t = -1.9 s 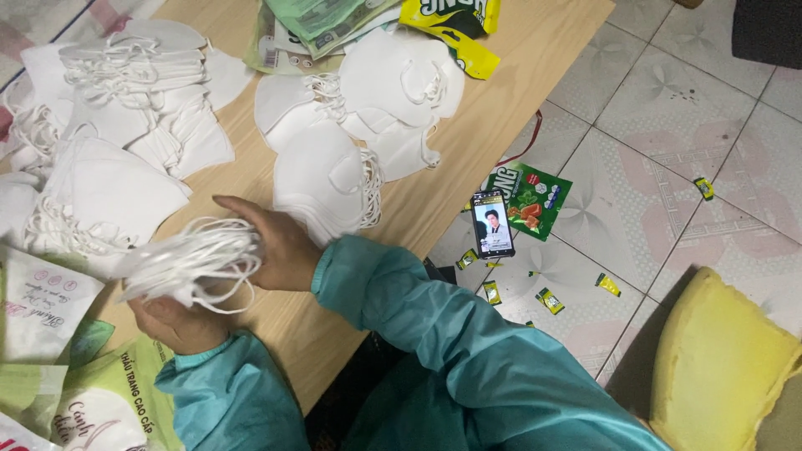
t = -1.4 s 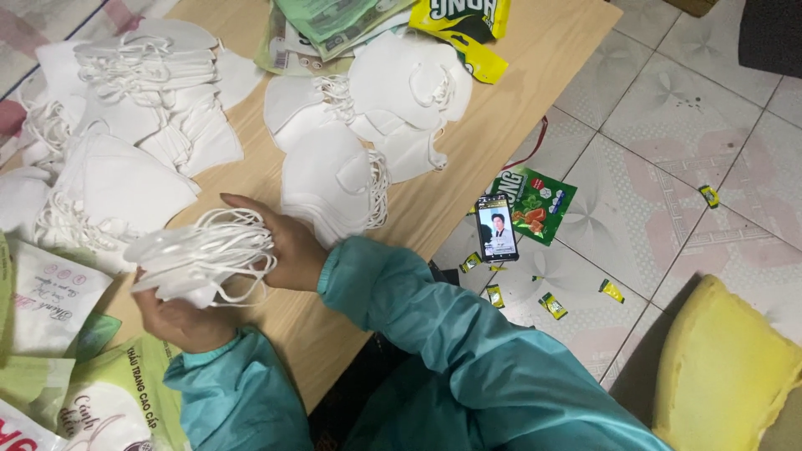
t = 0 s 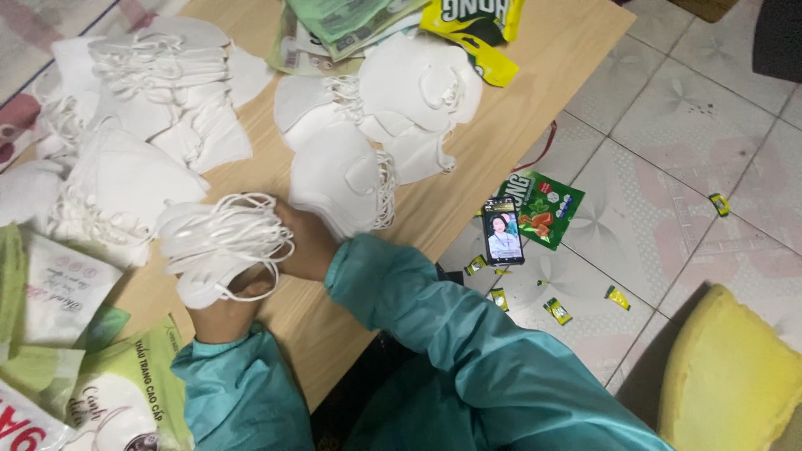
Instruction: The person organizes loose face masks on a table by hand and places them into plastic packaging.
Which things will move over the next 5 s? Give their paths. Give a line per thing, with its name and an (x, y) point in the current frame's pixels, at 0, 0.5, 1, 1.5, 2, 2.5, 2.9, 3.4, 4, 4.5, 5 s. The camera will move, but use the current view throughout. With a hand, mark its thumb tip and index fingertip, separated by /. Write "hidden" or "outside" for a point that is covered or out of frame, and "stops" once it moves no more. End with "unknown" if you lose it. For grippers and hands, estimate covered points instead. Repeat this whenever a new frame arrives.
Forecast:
stack of white face masks: (223, 247) (226, 261) (164, 257) (172, 254) (172, 259) (181, 258) stops
left hand: (265, 282)/(238, 248) (256, 246)/(242, 231) (152, 249)/(182, 228) (153, 244)/(175, 223) (150, 247)/(172, 227) (157, 249)/(179, 228) stops
right hand: (240, 258)/(243, 198) (242, 277)/(238, 232) (217, 221)/(200, 205) (222, 228)/(204, 214) (219, 233)/(207, 211) (230, 216)/(219, 222) (220, 220)/(209, 210) (223, 219)/(207, 206) (226, 213)/(216, 215) (224, 209)/(213, 209) (221, 217)/(210, 210)

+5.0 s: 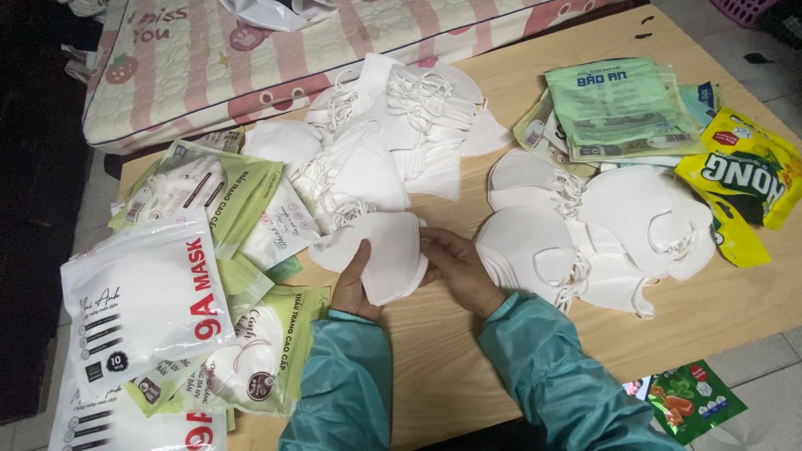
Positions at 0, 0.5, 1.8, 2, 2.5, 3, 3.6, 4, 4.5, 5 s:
stack of white face masks: (373, 253) (375, 253) (377, 253) (377, 253) (377, 253) (379, 252) (384, 245) (374, 243) (381, 231) (360, 233)
green Bao An 9A bag: (618, 109) (618, 109) (618, 109) (618, 109) (618, 109) (618, 109) (618, 109) (618, 109) (611, 108) (519, 108)
left hand: (369, 238)/(383, 226) (368, 236)/(382, 225) (373, 237)/(385, 224) (372, 238)/(384, 226) (373, 237)/(385, 224) (374, 235)/(386, 225) (413, 252)/(388, 229) (403, 246)/(372, 231) (391, 248)/(366, 240) (373, 248)/(361, 239)
right hand: (423, 243)/(414, 230) (422, 242)/(418, 218) (423, 241)/(419, 216) (423, 243)/(424, 210) (420, 248)/(415, 226) (424, 241)/(427, 207) (422, 245)/(429, 209) (485, 225)/(478, 206) (578, 156)/(591, 153) (512, 128)/(541, 145)

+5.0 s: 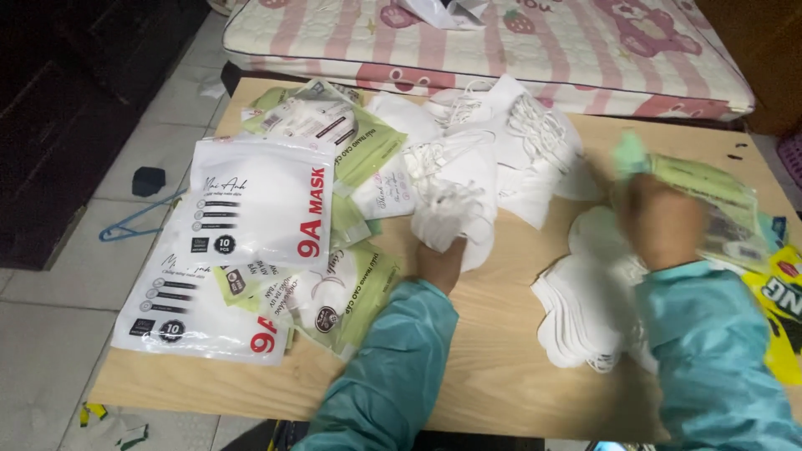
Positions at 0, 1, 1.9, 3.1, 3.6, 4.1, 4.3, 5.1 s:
stack of white face masks: (451, 219) (582, 245) (606, 245) (607, 248) (533, 345) (514, 396) (518, 400) (527, 404)
green Bao An 9A bag: (639, 169) (499, 259) (503, 353) (485, 287) (499, 261) (513, 309) (504, 302) (517, 301)
left hand: (463, 236)/(444, 225) (535, 336)/(513, 272) (456, 443)/(503, 371) (484, 321)/(480, 309) (473, 328)/(470, 322) (493, 321)/(494, 316) (474, 343)/(483, 322) (498, 330)/(491, 323)
right hand: (624, 183)/(644, 207) (603, 258)/(615, 256) (626, 264)/(625, 247) (627, 263)/(624, 249) (570, 349)/(553, 324) (531, 390)/(525, 368) (538, 385)/(526, 360) (536, 382)/(524, 360)

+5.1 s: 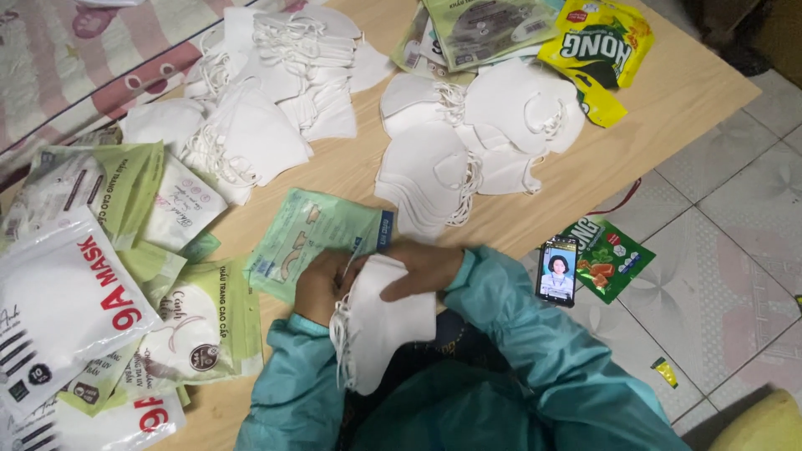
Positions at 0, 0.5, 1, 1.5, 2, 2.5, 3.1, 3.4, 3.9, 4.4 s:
stack of white face masks: (382, 318) (380, 297) (382, 232) (371, 259) hidden hidden hidden hidden hidden hidden
green Bao An 9A bag: (320, 241) (314, 236) (291, 241) (308, 242) (303, 242) (324, 317) outside (36, 255) (28, 254) (28, 254)
white face mask: hidden hidden hidden hidden hidden hidden (422, 166) (422, 166) (422, 164) (363, 172)
left hand: (359, 263)/(356, 259) (304, 262)/(306, 247) (320, 259)/(317, 247) (338, 266)/(338, 243) (363, 283)/(366, 255) (301, 304)/(236, 265) (20, 308)/outside (111, 269)/(78, 266) (326, 210)/(319, 194) (317, 191)/(322, 174)
right hand: (377, 296)/(363, 283) (375, 276)/(368, 257) (400, 224)/(405, 203) (364, 239)/(364, 224) (343, 254)/(333, 243) (329, 246)/(328, 256) (443, 358)/(438, 329) (318, 318)/(319, 295) (432, 152)/(456, 119) (389, 137)/(391, 131)

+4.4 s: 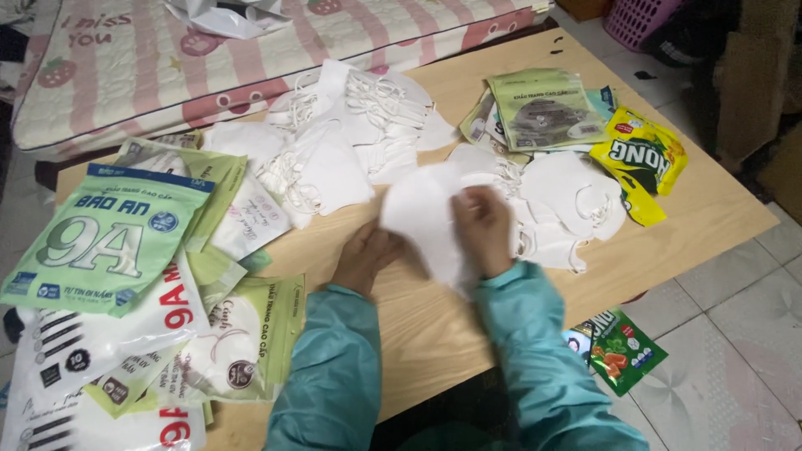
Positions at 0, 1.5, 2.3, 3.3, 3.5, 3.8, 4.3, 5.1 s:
white face mask: (429, 223) (392, 272) (380, 283) hidden hidden hidden hidden hidden
white face mask: hidden (482, 226) (477, 229) (399, 249) (399, 249) (399, 249) hidden hidden
white face mask: hidden hidden hidden (474, 230) (473, 232) (471, 232) (402, 241) (397, 247)
left hand: (386, 231)/(387, 217) (369, 220)/(376, 223) (372, 241)/(376, 226) (373, 240)/(375, 225) (374, 238)/(377, 224) (372, 239)/(376, 226) (386, 225)/(371, 226) (373, 238)/(377, 228)
right hand: (458, 196)/(460, 192) (432, 225)/(432, 218) (497, 227)/(513, 204) (494, 221)/(514, 200) (495, 220)/(508, 208) (493, 220)/(502, 211) (429, 225)/(433, 224) (509, 196)/(516, 194)

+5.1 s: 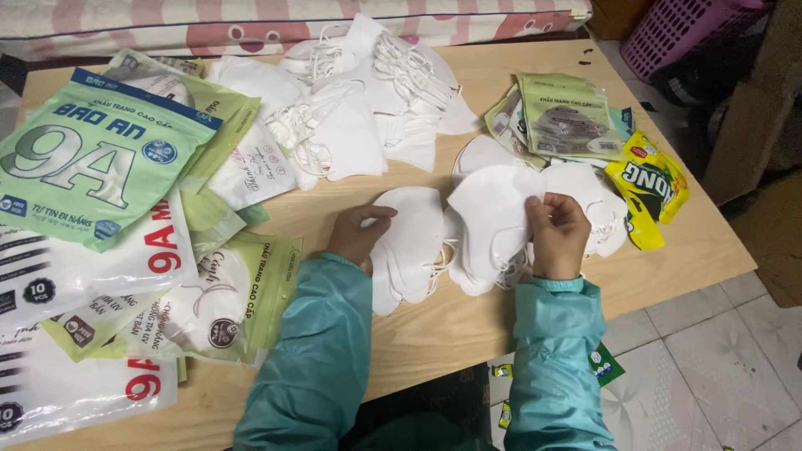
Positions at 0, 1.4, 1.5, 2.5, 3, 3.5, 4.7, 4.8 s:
white face mask: (495, 219) (416, 232) (416, 232) hidden hidden hidden hidden hidden
white face mask: hidden (489, 221) (499, 207) (419, 236) (419, 236) (419, 236) hidden hidden
white face mask: hidden hidden hidden (483, 231) (484, 232) (506, 204) (418, 235) (418, 235)
right hand: (532, 200)/(539, 199) (515, 209)/(525, 201) (525, 200)/(536, 193) (506, 223)/(532, 206) (510, 222)/(536, 204) (536, 198)/(547, 189) stops

